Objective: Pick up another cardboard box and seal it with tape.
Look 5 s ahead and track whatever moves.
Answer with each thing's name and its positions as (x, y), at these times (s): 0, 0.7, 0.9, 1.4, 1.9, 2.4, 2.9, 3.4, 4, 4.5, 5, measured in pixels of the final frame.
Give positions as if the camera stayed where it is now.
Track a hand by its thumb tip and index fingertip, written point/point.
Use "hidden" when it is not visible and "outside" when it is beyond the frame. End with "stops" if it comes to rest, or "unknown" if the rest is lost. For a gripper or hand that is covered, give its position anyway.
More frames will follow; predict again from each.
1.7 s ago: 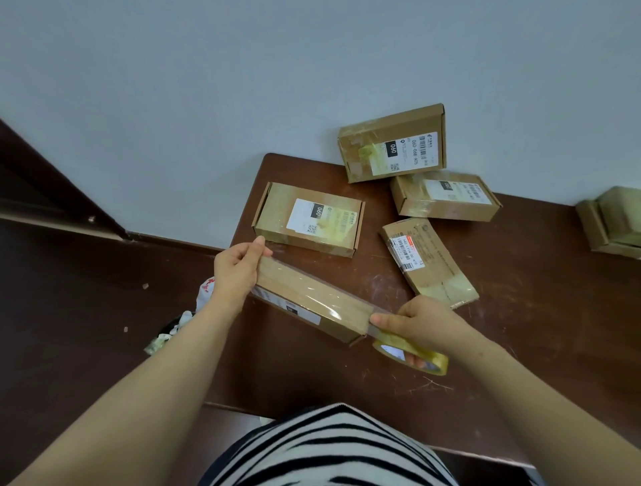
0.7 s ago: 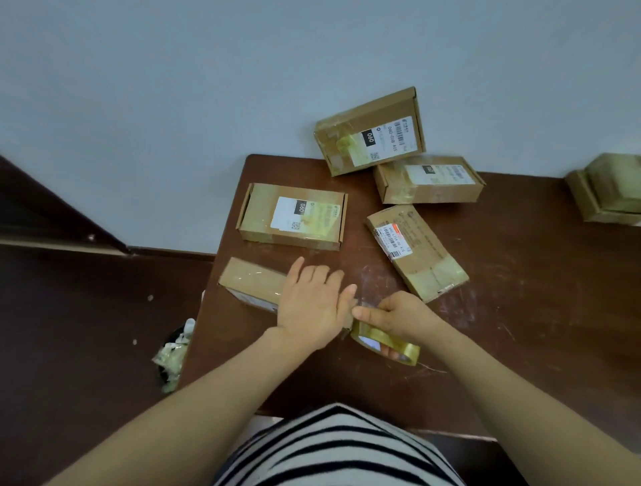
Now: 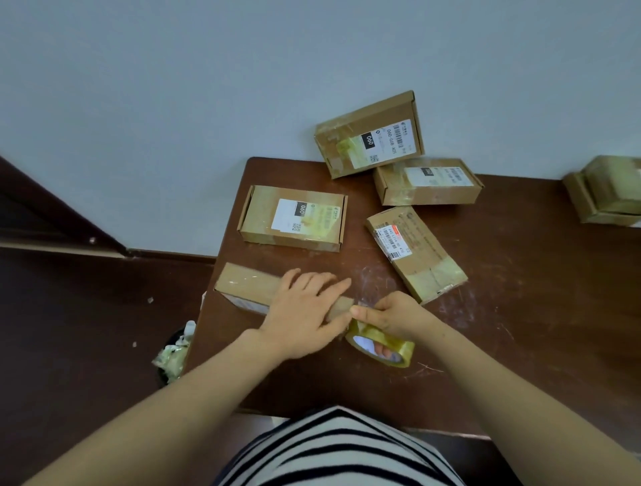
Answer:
brown cardboard box with white label: (272, 293) (272, 279) (256, 267) (260, 264) (272, 278) (274, 274) (275, 286) (321, 254) (354, 261) (350, 258) (357, 248)
roll of yellowish packing tape: (380, 344) (281, 244) (294, 246) (336, 286) (338, 286) (331, 293) (321, 313) (284, 337) (300, 312) (290, 325) (303, 317)
left hand: (344, 313)/(343, 282) (250, 276)/(267, 231) (231, 277)/(250, 236) (232, 274)/(245, 233) (299, 216)/(291, 211) (312, 221)/(302, 234) (315, 244)/(307, 220) (330, 271)/(315, 185) (346, 288)/(311, 222) (344, 279)/(303, 269) (331, 264)/(324, 276)
right hand: (346, 309)/(387, 321) (239, 187)/(263, 232) (244, 197)/(282, 238) (297, 253)/(330, 287) (301, 247)/(327, 280) (310, 261)/(318, 286) (298, 280)/(301, 303) (316, 314)/(311, 326) (369, 202)/(360, 192) (364, 198)/(356, 200) (408, 296)/(401, 285)

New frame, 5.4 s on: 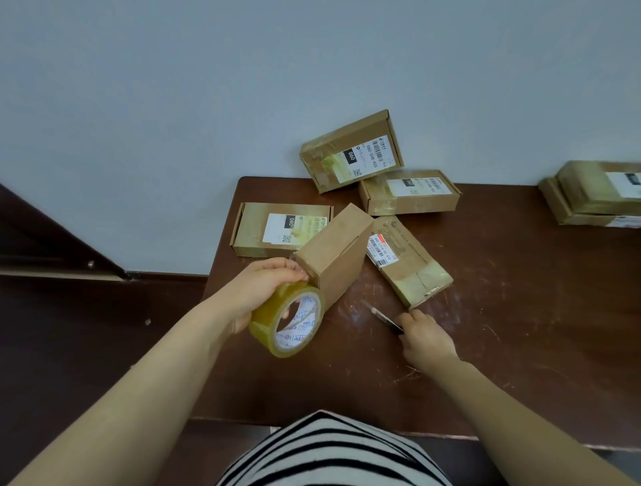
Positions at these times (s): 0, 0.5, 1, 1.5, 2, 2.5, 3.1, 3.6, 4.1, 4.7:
brown cardboard box with white label: (337, 255) (335, 262) (311, 260) (273, 250) (273, 250) (273, 250) (273, 250) (304, 250) (312, 250) (319, 253)
roll of yellowish packing tape: (288, 319) (291, 323) (287, 329) (297, 326) (297, 328) (289, 325) (288, 326) (264, 334) (265, 327) (261, 324)
silver utility knife: (391, 323) (284, 203) (278, 212) (310, 247) (332, 283) (341, 313) (404, 341) stops
left hand: (307, 276)/(310, 279) (311, 278)/(312, 281) (300, 273)/(298, 285) (307, 281)/(309, 286) (306, 282)/(308, 289) (300, 279)/(303, 286) (301, 279)/(302, 286) (282, 295)/(286, 299) (275, 284)/(276, 290) (270, 280)/(272, 286)
right hand: (406, 335)/(397, 320) (309, 211)/(304, 204) (296, 217)/(296, 208) (329, 249)/(335, 267) (376, 312)/(364, 291) (364, 312)/(365, 313) (333, 238)/(319, 223) (296, 266)/(303, 246) (298, 258)/(305, 254) (304, 256)/(305, 247)

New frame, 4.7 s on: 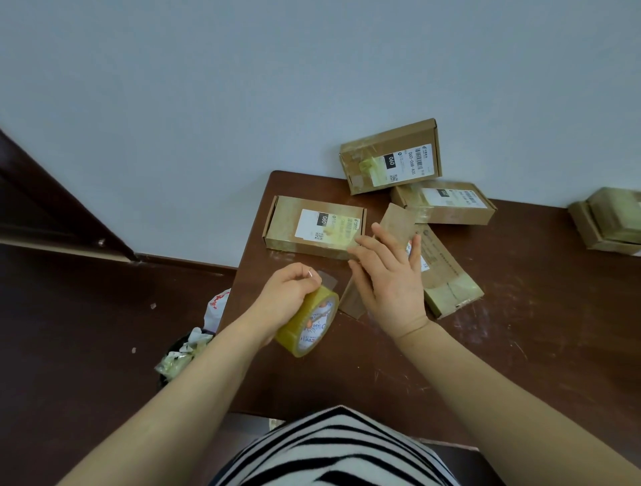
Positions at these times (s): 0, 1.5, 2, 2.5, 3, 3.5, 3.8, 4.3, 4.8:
brown cardboard box with white label: (381, 256) (363, 305) (363, 305) (363, 305) (363, 305) (363, 305) (363, 305) (370, 298) (411, 281)
roll of yellowish packing tape: (307, 321) (343, 304) (336, 302) (335, 302) (343, 324) (365, 375) (345, 366) (360, 383) (360, 383)
left hand: (317, 277)/(320, 284) (353, 269)/(353, 261) (326, 254)/(335, 265) (324, 259)/(335, 269) (350, 281)/(351, 288) (376, 342)/(373, 346) (387, 374)/(403, 332) (307, 303)/(280, 290) (332, 245)/(345, 251)
right hand: (357, 257)/(355, 248) (362, 258)/(357, 254) (354, 265)/(344, 262) (343, 267)/(340, 260) (356, 286)/(362, 286) (395, 346)/(407, 371) (428, 363)/(423, 375) (426, 303)/(424, 296) (471, 266)/(463, 267)

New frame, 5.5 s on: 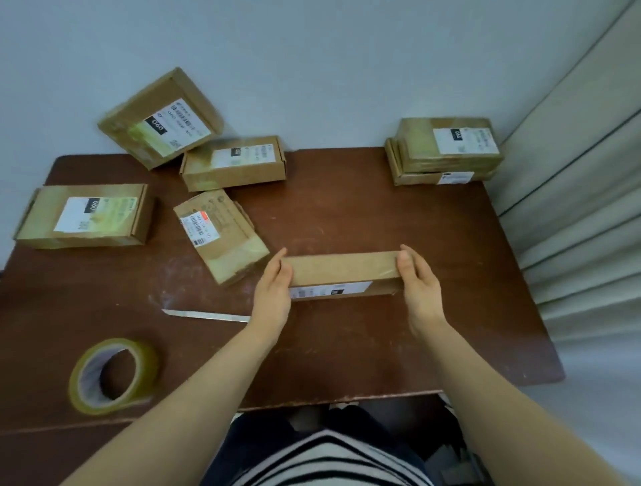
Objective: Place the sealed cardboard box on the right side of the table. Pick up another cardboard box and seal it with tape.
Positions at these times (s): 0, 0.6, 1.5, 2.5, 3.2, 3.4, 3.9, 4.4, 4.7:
brown cardboard box with white label: (344, 275) (355, 273) (343, 261) (427, 205) (444, 143) (440, 139) (448, 128) stops
left hand: (287, 263)/(291, 248) (348, 254)/(336, 258) (290, 292)/(273, 233) (377, 203)/(364, 173) (445, 151)/(429, 128) (443, 151)/(435, 129) (413, 147)/(385, 126) (202, 182)/(184, 164) (94, 228)/(78, 212)
right hand: (400, 253)/(399, 245) (367, 237)/(371, 254) (400, 279)/(397, 239) (493, 212)/(501, 193) (515, 151)/(521, 129) (513, 147)/(510, 123) (486, 133)/(493, 105) (254, 176)/(242, 159) (190, 202)/(184, 191)

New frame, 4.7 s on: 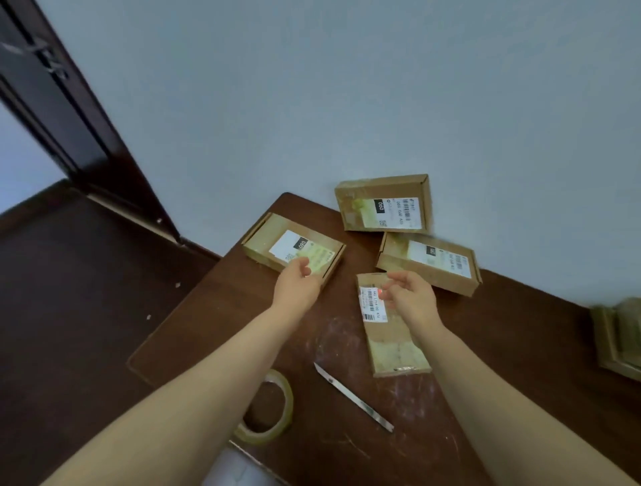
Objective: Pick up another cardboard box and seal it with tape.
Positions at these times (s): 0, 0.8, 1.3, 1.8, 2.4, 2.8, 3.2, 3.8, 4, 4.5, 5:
cardboard box with yellow tape patches: (293, 248) (290, 251) (262, 277) (255, 295) (250, 298) (256, 288) (254, 292) (246, 287) (244, 286) (250, 288) (241, 297)
left hand: (316, 277)/(306, 256) (244, 245)/(244, 227) (207, 222)/(227, 252) (210, 268)/(214, 263) (206, 272)/(211, 267) (201, 285)/(212, 267) (195, 301)/(216, 258) (206, 266)/(212, 252) (198, 257)/(211, 250) (208, 282)/(216, 269) (215, 256)/(221, 248)
right hand: (390, 287)/(387, 275) (309, 276)/(327, 269) (312, 279)/(316, 284) (294, 297)/(306, 290) (297, 301)/(305, 297) (297, 315)/(308, 295) (282, 332)/(305, 295) (266, 302)/(307, 290) (261, 308)/(304, 285) (281, 311)/(306, 294) (261, 326)/(294, 300)

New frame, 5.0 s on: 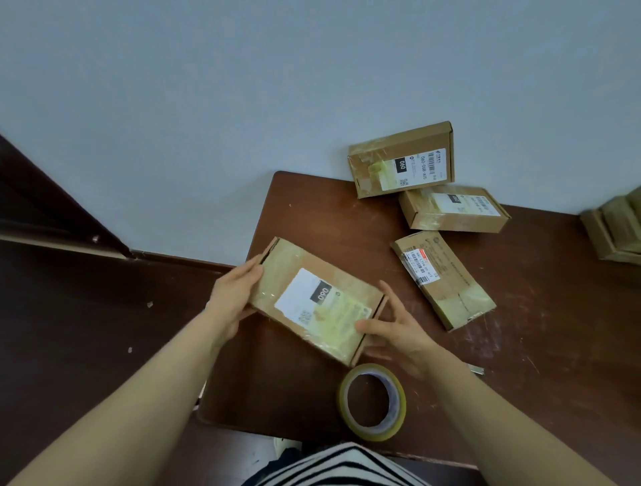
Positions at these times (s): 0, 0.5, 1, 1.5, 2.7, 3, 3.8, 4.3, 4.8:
roll of yellowish packing tape: (372, 402) (372, 402) (374, 401) (395, 350) (405, 319) (408, 311) (409, 296) (422, 302) (422, 313)
cardboard box with yellow tape patches: (317, 302) (313, 283) (323, 304) stops
left hand: (262, 265)/(264, 254) (349, 283)/(281, 250) (339, 342)/(327, 266) (355, 323)/(382, 312) (399, 311)/(407, 281) (388, 297)/(379, 264) (386, 288)/(373, 310) (395, 302)/(393, 313) (392, 286)/(388, 294)
right hand: (352, 325)/(365, 287) (320, 327)/(328, 314) (376, 389)/(377, 349) (407, 361)/(400, 357) (415, 309)/(395, 311) (418, 324)/(387, 292) (382, 330)/(393, 293) (391, 332)/(403, 305) (408, 304)/(409, 300)

